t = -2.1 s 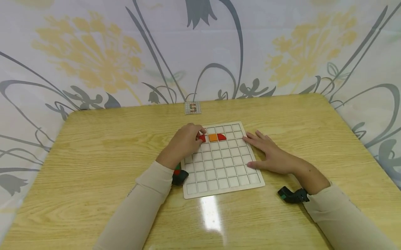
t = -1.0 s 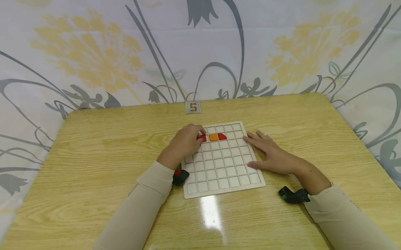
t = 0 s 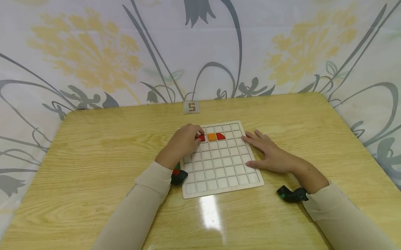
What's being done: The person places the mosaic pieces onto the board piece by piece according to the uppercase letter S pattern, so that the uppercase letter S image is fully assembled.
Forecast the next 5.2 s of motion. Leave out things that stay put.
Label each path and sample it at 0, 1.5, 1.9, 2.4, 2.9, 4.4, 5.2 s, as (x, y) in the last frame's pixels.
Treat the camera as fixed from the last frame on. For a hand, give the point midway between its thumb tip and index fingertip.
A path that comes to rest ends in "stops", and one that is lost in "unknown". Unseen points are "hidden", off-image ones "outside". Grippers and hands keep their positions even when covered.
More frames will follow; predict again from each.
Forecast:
left hand: (205, 137) (207, 138) (206, 138) (206, 138) (204, 140) (182, 131) (174, 147)

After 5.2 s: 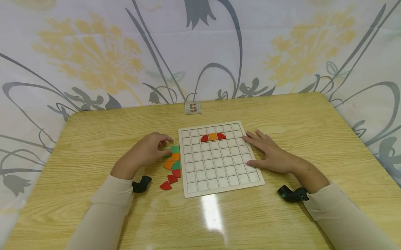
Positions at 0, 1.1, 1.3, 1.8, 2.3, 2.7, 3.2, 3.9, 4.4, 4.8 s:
green square mosaic piece: (175, 149) (175, 149) (175, 149) (175, 149) (175, 149) (175, 150) (175, 150) (187, 143) (196, 140) (198, 144)
left hand: (175, 147) (177, 150) (177, 151) (176, 150) (176, 150) (176, 150) (176, 150) (189, 144) (200, 139) (200, 145)

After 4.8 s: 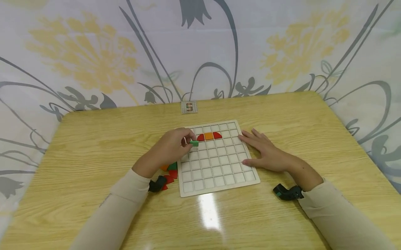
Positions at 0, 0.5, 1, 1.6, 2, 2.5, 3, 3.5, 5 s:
left hand: (197, 144) (191, 144) (195, 147) (197, 145) (200, 144) (203, 145) (205, 147) (203, 150) (180, 161)

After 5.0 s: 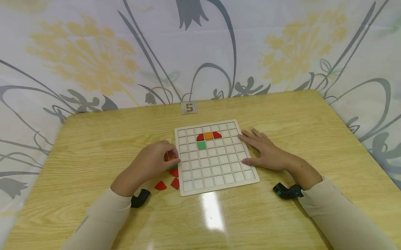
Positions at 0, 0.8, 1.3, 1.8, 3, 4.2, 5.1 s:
green quarter-circle mosaic piece: (174, 167) (174, 165) (174, 164) (173, 163) (172, 164) (174, 152) (201, 144)
left hand: (180, 161) (178, 166) (177, 164) (176, 164) (176, 165) (178, 154) (203, 146)

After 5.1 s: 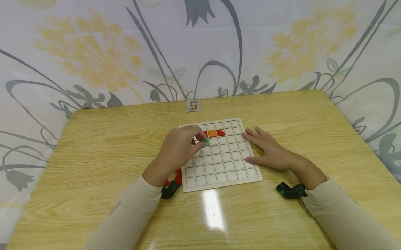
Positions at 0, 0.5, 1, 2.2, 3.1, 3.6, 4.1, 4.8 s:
green quarter-circle mosaic piece: (205, 141) (205, 147) (205, 152) (208, 154) stops
left hand: (207, 143) (209, 148) (207, 154) (209, 155) (210, 155) (208, 152) (211, 153) (212, 153)

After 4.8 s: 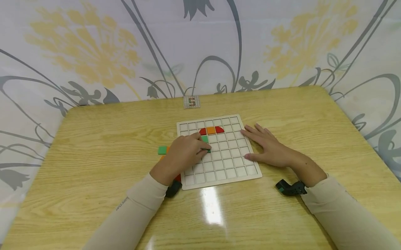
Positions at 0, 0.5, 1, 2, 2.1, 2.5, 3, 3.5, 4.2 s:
left hand: (211, 151) (212, 152) (213, 155) (205, 157) (207, 156) (210, 155) (210, 156) (207, 148) (174, 130)

